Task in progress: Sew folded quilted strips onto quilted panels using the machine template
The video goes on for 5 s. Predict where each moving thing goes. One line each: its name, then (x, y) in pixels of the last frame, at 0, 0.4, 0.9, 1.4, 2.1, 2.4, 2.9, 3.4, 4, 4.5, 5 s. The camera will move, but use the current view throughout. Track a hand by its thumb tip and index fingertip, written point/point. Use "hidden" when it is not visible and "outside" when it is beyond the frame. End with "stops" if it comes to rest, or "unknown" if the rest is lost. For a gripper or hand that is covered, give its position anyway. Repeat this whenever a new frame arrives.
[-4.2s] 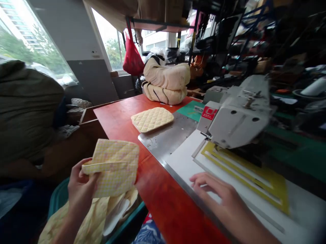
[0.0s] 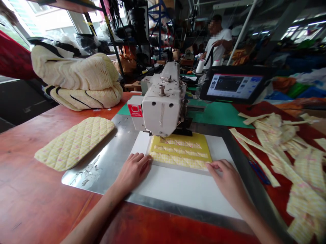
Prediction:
yellow quilted fabric strip: (257, 160) (257, 160) (257, 160) (257, 160) (257, 160) (257, 160) (257, 160) (286, 155) (181, 218) (179, 221) (190, 222)
left hand: (149, 163)/(152, 161) (149, 163)/(152, 162) (150, 164)/(153, 163) (149, 155)/(151, 154) (150, 161)/(152, 161) (150, 161)/(150, 163) (150, 164)/(151, 160) (148, 174)/(152, 158) (179, 169)/(177, 165) (179, 173)/(176, 171) (179, 174)/(177, 174)
right hand: (208, 164)/(210, 168) (209, 165)/(211, 168) (219, 166)/(220, 167) (215, 167)/(215, 167) (212, 166)/(213, 167) (216, 168)/(215, 168) (241, 159)/(236, 158) (268, 136)/(262, 137) (183, 185)/(181, 181) (180, 173)/(180, 170) (182, 172)/(181, 173)

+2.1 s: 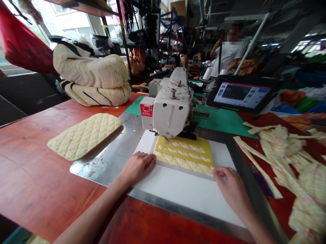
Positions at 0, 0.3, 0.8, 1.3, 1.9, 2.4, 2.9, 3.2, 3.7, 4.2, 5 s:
yellow quilted fabric strip: (261, 169) (261, 169) (261, 169) (291, 166) (184, 214) (182, 217) (193, 219) (195, 221) (214, 165) (190, 144) (191, 148)
left hand: (154, 160)/(156, 160) (154, 160)/(154, 162) (154, 163)/(155, 159) (153, 172)/(157, 156) (183, 169)/(181, 166) (183, 173)/(180, 171) (183, 175)/(180, 175) (184, 175)/(181, 175) (170, 175)/(175, 174) (154, 163)/(158, 160) (164, 151)/(169, 146)
right hand: (214, 171)/(215, 173) (219, 173)/(218, 174) (244, 167)/(239, 165) (273, 146)/(267, 147) (187, 185)/(184, 182) (183, 174)/(183, 171) (186, 173)/(184, 174) (185, 172)/(183, 174) (180, 153)/(177, 154) (172, 147)/(165, 149) (177, 150)/(168, 145)

